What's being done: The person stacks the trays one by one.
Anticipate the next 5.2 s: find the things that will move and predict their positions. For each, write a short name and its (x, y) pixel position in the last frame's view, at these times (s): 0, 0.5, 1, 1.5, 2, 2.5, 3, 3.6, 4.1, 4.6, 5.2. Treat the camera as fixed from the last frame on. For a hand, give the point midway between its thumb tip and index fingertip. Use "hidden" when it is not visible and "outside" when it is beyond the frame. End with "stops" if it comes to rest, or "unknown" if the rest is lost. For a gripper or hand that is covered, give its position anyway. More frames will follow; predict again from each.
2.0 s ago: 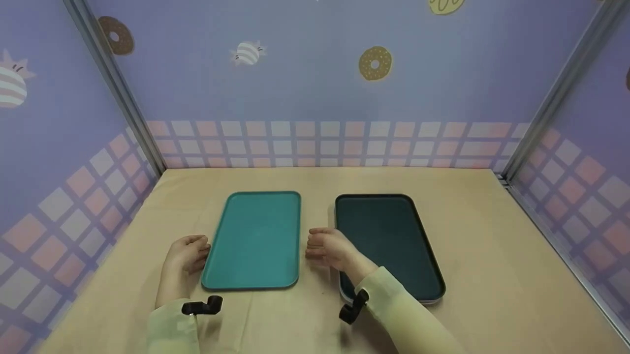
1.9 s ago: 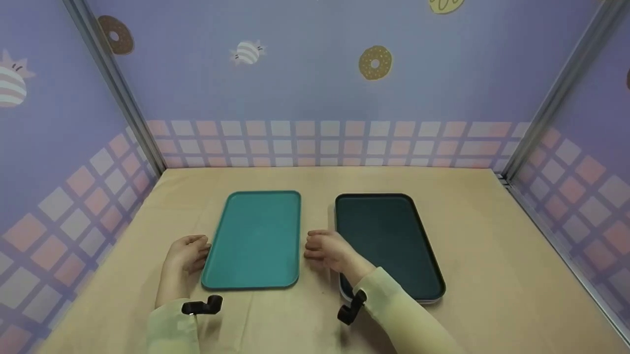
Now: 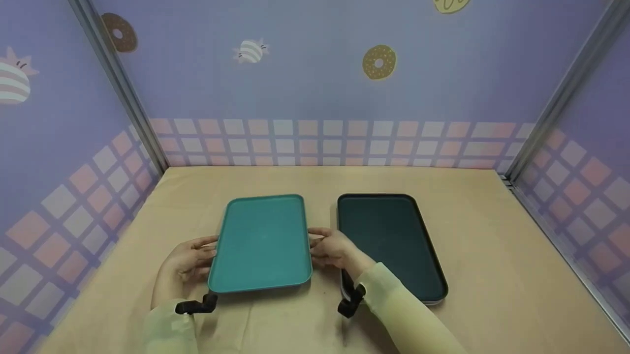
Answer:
teal tray: hidden (264, 238) (270, 233) (284, 226) (304, 223) (328, 226) (349, 229) (376, 230) (386, 235) (388, 240) (387, 243)

